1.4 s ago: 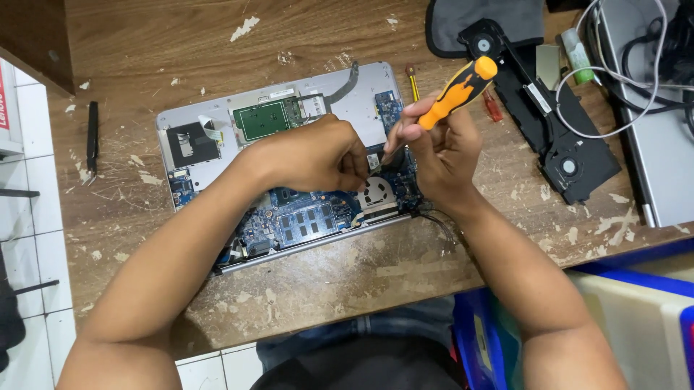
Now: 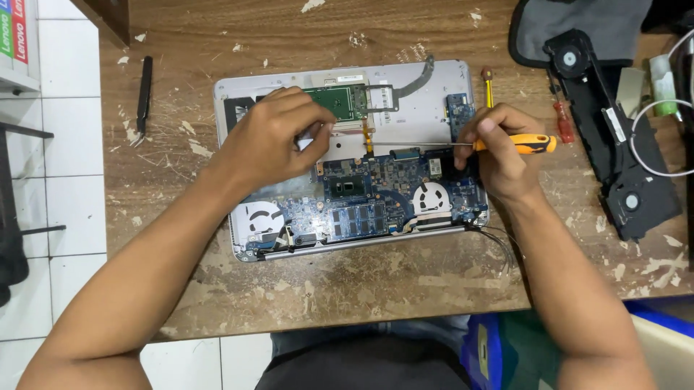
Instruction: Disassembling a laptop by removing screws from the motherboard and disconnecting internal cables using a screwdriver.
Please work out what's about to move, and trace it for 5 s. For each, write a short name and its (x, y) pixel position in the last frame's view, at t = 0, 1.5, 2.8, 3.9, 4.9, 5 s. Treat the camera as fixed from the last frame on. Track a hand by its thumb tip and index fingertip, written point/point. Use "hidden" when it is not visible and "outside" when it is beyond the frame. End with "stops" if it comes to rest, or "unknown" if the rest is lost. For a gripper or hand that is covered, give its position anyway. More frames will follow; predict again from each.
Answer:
orange and black screwdriver: (477, 144) (465, 149) (495, 149) (463, 148) (456, 164) (448, 167)
left hand: (331, 129)/(333, 130) (275, 140)/(277, 154) (307, 157)/(332, 164) (332, 128)/(333, 133) (357, 175)/(340, 168) (357, 172)/(346, 169)
right hand: (482, 123)/(473, 140) (464, 135)/(464, 149) (502, 122)/(487, 151) (470, 136)/(458, 149) (469, 164)/(450, 163) (469, 180)/(445, 170)

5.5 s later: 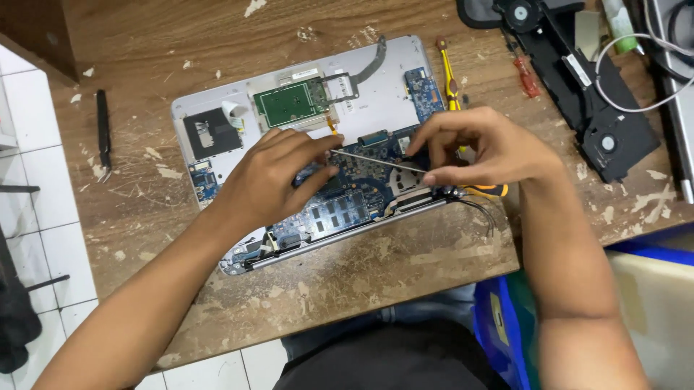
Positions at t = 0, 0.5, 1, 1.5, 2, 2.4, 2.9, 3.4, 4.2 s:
orange and black screwdriver: (434, 173) (440, 128) (477, 129) (487, 135) stops
small red screwdriver: (523, 71) (523, 71) (523, 71) (518, 65) (500, 76) (408, 143) (340, 172) (296, 199) (301, 184)
left hand: (336, 168)/(342, 143) (347, 172)/(354, 157) (479, 116)/(472, 114) (514, 99)/(500, 100) (490, 111)/(482, 106) (392, 167)/(384, 164) (290, 188)/(273, 185) (242, 216)/(266, 186) (260, 178)/(271, 207)
right hand: (427, 179)/(412, 158) (442, 136)/(423, 105) (481, 125)/(476, 112) (528, 90)/(540, 78) (511, 88)/(533, 83) (414, 154)/(414, 146) (312, 180)/(317, 174) (284, 217)/(268, 189) (287, 197)/(288, 177)

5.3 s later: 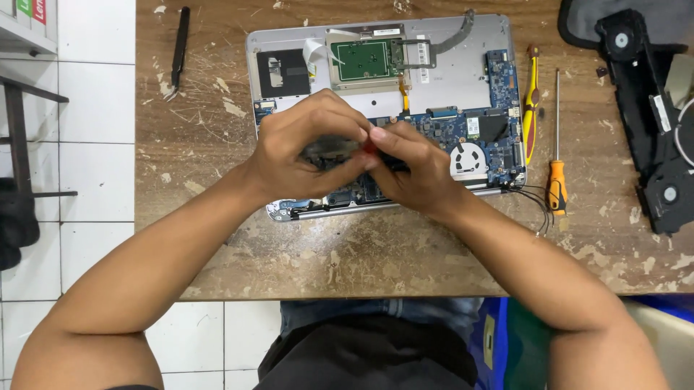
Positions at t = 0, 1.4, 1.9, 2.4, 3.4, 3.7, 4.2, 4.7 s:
opened silver laptop with blue motherboard: (388, 117) (388, 117) (388, 117) (382, 111) (382, 102) (381, 103) (379, 97) (379, 97)
left hand: (375, 152)/(370, 139) (379, 151)/(384, 138) (377, 151)/(383, 142) (371, 145)/(376, 136) (374, 143)/(378, 136) (373, 143)/(384, 134) (381, 144)/(375, 139) (379, 145)/(379, 131)
right hand: (356, 153)/(365, 131) (361, 149)/(375, 142) (360, 151)/(372, 146) (360, 144)/(370, 139) (350, 140)/(368, 144) (350, 139)/(379, 150) (357, 140)/(372, 149) (356, 144)/(361, 146)

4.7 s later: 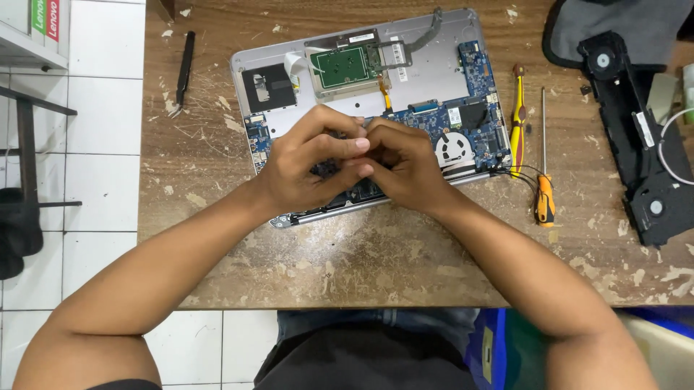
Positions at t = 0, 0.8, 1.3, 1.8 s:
right hand: (348, 159)/(353, 161) (357, 159)/(341, 153) (355, 159)/(343, 160) (353, 159)/(338, 158)

